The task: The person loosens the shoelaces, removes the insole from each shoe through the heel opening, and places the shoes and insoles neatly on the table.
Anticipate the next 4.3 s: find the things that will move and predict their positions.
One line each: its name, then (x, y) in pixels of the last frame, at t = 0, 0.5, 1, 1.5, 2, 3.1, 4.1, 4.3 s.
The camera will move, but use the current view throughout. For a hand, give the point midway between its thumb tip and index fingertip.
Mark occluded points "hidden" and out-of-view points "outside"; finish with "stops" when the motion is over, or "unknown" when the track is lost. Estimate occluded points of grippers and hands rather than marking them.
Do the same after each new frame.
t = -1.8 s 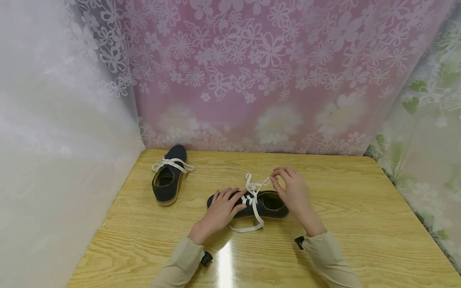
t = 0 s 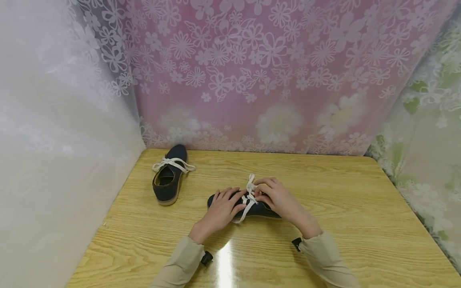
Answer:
right hand: (261, 197) (277, 178) (259, 194) (259, 196) (273, 180) (255, 214) (257, 183) (259, 183)

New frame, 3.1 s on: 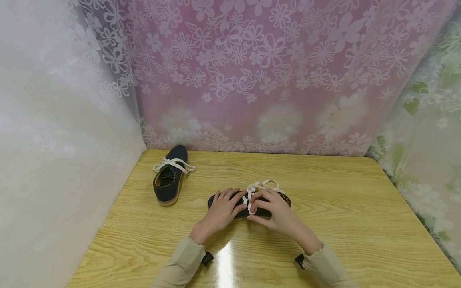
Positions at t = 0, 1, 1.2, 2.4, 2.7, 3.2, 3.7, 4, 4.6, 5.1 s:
white shoelace: (251, 194) (251, 197) (252, 196) (250, 199) (250, 198) (253, 205) (255, 205) (258, 203) (257, 210) (258, 211)
right hand: (255, 214) (258, 183) (259, 183) (256, 180) (260, 180) (263, 188) (261, 194) (266, 184) (262, 200) (263, 206)

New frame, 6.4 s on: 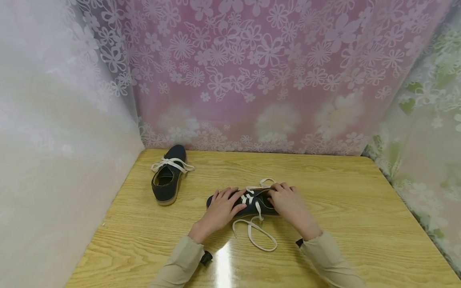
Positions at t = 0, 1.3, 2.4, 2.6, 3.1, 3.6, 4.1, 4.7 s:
black insole: hidden hidden (269, 199) (270, 197) (276, 195) (274, 197) (273, 197) (279, 197)
right hand: (273, 196) (272, 195) (274, 190) (272, 188) (292, 184) (276, 195) (271, 204) (281, 203)

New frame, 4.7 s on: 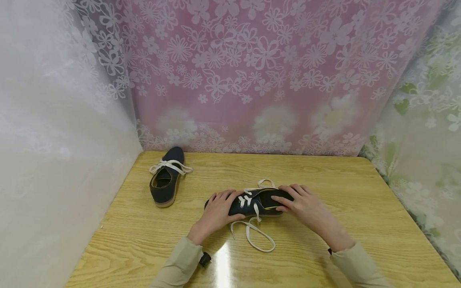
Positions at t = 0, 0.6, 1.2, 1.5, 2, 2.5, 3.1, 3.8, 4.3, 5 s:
black insole: (276, 198) (281, 197) (294, 196) (296, 196) (296, 198) (301, 193) (300, 186) (312, 193) (312, 198) (310, 204)
right hand: (278, 203) (270, 204) (283, 202) (285, 202) (285, 202) (295, 194) (294, 188) (305, 190) (309, 197) (306, 207)

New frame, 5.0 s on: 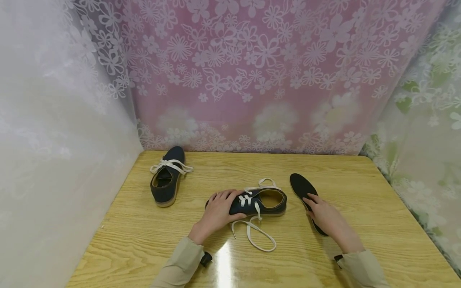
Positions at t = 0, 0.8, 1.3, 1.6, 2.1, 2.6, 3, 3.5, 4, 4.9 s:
navy canvas shoe: (246, 202) (246, 203) (246, 202) (246, 202) (246, 204) (246, 204) (247, 205) (244, 204) (236, 202) (236, 202)
black insole: (311, 202) (320, 188) (323, 188) stops
white shoelace: (256, 208) (256, 208) (256, 208) (256, 208) (256, 208) (256, 209) (254, 208) (246, 204) (237, 191) (235, 190)
left hand: (249, 202) (249, 202) (249, 202) (250, 202) (258, 201) (268, 240) (253, 234) (244, 225) (226, 211) (223, 198)
right hand: (308, 204) (320, 195) (323, 193) (309, 186) (278, 178) (275, 183) (276, 187) (271, 197) (260, 208) (261, 206)

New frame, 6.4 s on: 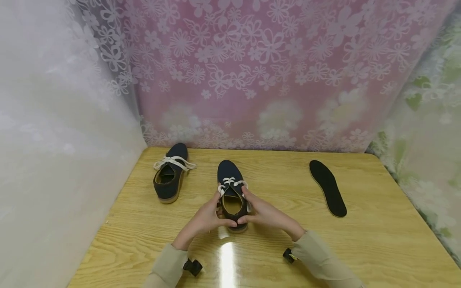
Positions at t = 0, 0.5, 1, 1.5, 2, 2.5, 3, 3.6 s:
navy canvas shoe: (233, 195) (219, 185) (212, 175) stops
white shoelace: (231, 183) (219, 173) (211, 163) stops
left hand: (235, 201) (219, 177) (209, 163) (206, 161) (202, 168) (187, 166) (166, 168) (166, 176)
right hand: (245, 201) (229, 189) (219, 178) (218, 176) (227, 174) (233, 171) (230, 172) (211, 184)

